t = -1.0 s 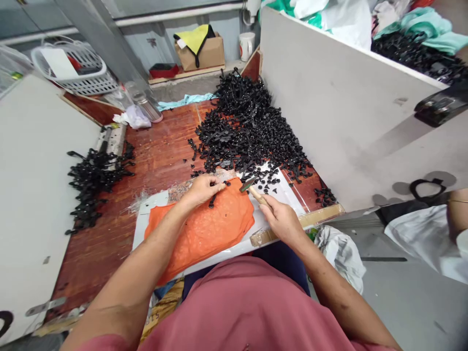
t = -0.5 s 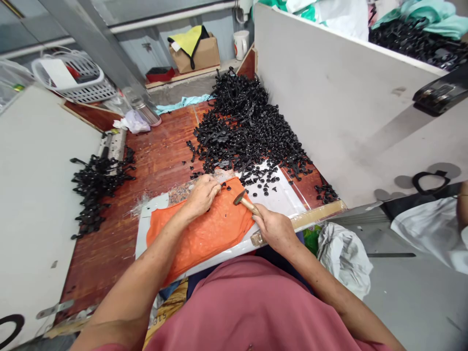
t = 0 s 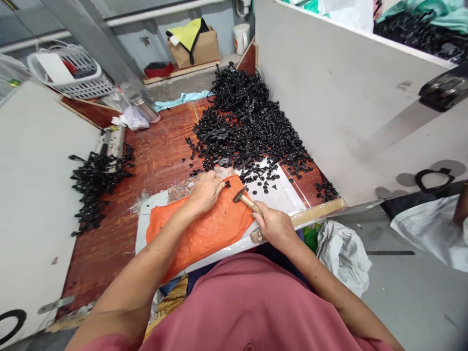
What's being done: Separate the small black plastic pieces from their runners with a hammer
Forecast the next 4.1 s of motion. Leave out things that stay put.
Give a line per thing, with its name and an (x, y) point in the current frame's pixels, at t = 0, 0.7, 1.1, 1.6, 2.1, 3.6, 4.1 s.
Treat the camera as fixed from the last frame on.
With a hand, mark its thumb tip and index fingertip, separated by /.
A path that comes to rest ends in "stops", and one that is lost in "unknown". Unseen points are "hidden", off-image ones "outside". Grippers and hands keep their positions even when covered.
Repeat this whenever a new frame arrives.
small hammer with wooden handle: (249, 203) (237, 181) (237, 186) (238, 190) (249, 199) (295, 218) (295, 218)
black plastic runner with small pieces: (224, 185) (224, 186) (219, 185) (213, 185) (222, 185) (263, 196) (262, 196)
left hand: (223, 182)/(221, 191) (224, 187)/(221, 191) (224, 187)/(221, 191) (211, 187)/(205, 191) (216, 185)/(217, 182) (258, 184)/(261, 187) (259, 181)/(261, 184)
right hand: (254, 214)/(253, 206) (249, 195)/(242, 177) (246, 196)/(238, 179) (247, 203)/(241, 185) (257, 210)/(251, 193) (304, 230)/(298, 214) (304, 230)/(298, 213)

